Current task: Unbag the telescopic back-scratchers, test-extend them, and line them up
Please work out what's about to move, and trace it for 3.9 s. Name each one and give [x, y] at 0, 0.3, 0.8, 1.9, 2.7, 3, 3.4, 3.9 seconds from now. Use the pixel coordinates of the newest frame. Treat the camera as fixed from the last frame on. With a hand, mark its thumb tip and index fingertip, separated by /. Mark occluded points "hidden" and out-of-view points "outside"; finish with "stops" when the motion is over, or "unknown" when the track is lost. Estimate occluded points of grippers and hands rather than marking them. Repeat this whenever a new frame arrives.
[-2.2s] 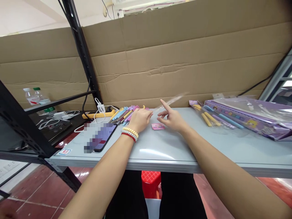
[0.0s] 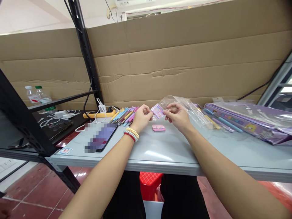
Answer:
purple-pink label card: [157, 111] [158, 110] [151, 108] [157, 120] [157, 123] [157, 123] [157, 125] [158, 126]
clear plastic sleeve: [185, 106] [185, 104] [188, 104] [187, 120] hidden hidden hidden hidden
left hand: [154, 113]/[149, 112] [156, 114]/[156, 116] [149, 108]/[148, 111] [157, 125]/[155, 117] [160, 131]/[156, 120] [161, 131]/[157, 121] [159, 133]/[156, 121] [158, 133]/[156, 122]
right hand: [162, 110]/[167, 108] [163, 109]/[169, 108] [169, 108]/[174, 107] [160, 122]/[160, 117] [160, 127]/[160, 123] [160, 127]/[160, 123] [160, 130]/[160, 125] [160, 131]/[160, 125]

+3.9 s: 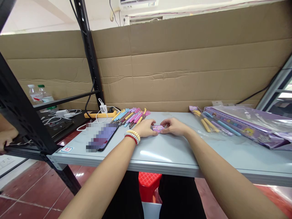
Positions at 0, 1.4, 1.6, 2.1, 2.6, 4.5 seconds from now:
clear plastic sleeve: hidden [165, 121] [163, 118] [157, 115] [154, 108] [242, 110]
left hand: [158, 134]/[156, 123] [158, 134]/[156, 124] [161, 132]/[156, 120] [155, 122]/[155, 113] [156, 117]/[154, 105] [157, 126]/[158, 121]
right hand: [160, 132]/[160, 127] [176, 127]/[173, 125] [172, 122]/[168, 120] [167, 118]/[163, 118] [166, 120]/[163, 115] [249, 110]/[257, 114]

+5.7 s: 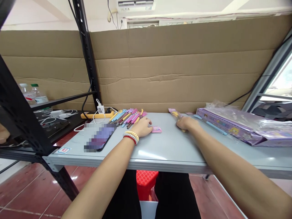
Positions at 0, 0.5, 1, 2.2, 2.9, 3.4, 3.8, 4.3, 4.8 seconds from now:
blue telescopic back-scratcher: [212, 125] [202, 124] [197, 121] [150, 110] [151, 112] [152, 113] [155, 112] [160, 113] [163, 113]
clear plastic sleeve with pink header: [210, 123] [199, 122] [195, 119] [145, 109] [147, 111] [149, 113] [150, 112] [149, 109] [148, 108]
left hand: [152, 128]/[152, 125] [150, 127]/[150, 125] [150, 126]/[150, 124] [148, 117]/[143, 104] [152, 118]/[146, 104] [154, 122]/[146, 107] [152, 119]/[143, 106] [151, 118]/[143, 104] unknown
right hand: [179, 124]/[181, 123] [189, 119]/[201, 119] [196, 124]/[200, 123] [168, 113]/[169, 111] [167, 120]/[167, 122] [167, 118]/[169, 122] [171, 117]/[173, 120] [169, 118]/[172, 120] [170, 120]/[172, 120]

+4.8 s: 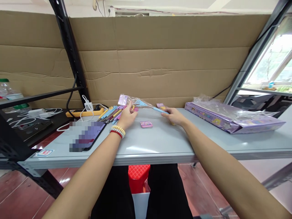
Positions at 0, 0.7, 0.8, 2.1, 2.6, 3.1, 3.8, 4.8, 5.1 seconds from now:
blue telescopic back-scratcher: [153, 108] [179, 95] [171, 97] [144, 113] [147, 114] [145, 120] [144, 119] [144, 117] [144, 116]
clear plastic sleeve with pink header: [138, 103] [137, 102] [139, 104] [146, 117] stops
right hand: [160, 114]/[162, 114] [173, 103]/[175, 111] [168, 105]/[171, 111] [153, 120]/[154, 125] [156, 112]/[158, 118] [152, 119]/[158, 124] [153, 115]/[159, 122] [153, 115]/[160, 122] [158, 113]/[165, 120]

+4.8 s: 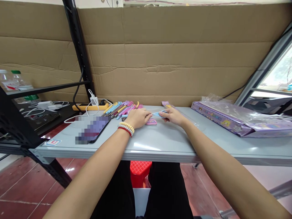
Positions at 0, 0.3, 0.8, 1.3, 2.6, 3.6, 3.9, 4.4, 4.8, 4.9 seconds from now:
blue telescopic back-scratcher: [148, 114] [148, 113] [150, 111] [157, 109] [172, 104] [156, 105] [155, 105] [156, 105] [150, 108] [150, 107]
left hand: [151, 115]/[151, 116] [149, 114]/[147, 117] [143, 112]/[143, 115] [147, 112]/[145, 114] [150, 115]/[145, 118] [134, 111]/[132, 111] [134, 110]/[131, 110] [131, 108]/[126, 110] [135, 112]/[131, 112] [136, 112]/[133, 112]
right hand: [158, 113]/[165, 120] [164, 111]/[170, 118] [173, 104]/[175, 109] [179, 98]/[183, 103] [173, 99]/[174, 106] [196, 100]/[197, 102] [195, 95]/[194, 102] [199, 95]/[196, 103] [179, 97]/[180, 106] [173, 99]/[174, 108]

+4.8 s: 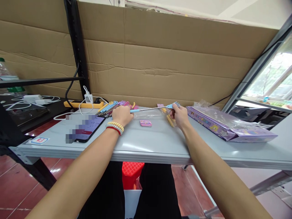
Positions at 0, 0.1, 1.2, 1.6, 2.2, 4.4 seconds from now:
blue telescopic back-scratcher: [146, 109] [146, 109] [150, 110] [152, 111] [153, 106] hidden
left hand: [131, 112]/[127, 112] [132, 113]/[128, 112] [142, 114]/[140, 115] [144, 116]/[144, 117] [139, 114]/[143, 112] [154, 123]/[151, 111]
right hand: [174, 101]/[174, 109] [168, 102]/[168, 111] [163, 106]/[163, 111] [157, 108]/[157, 112] [152, 95]/[156, 102] unknown

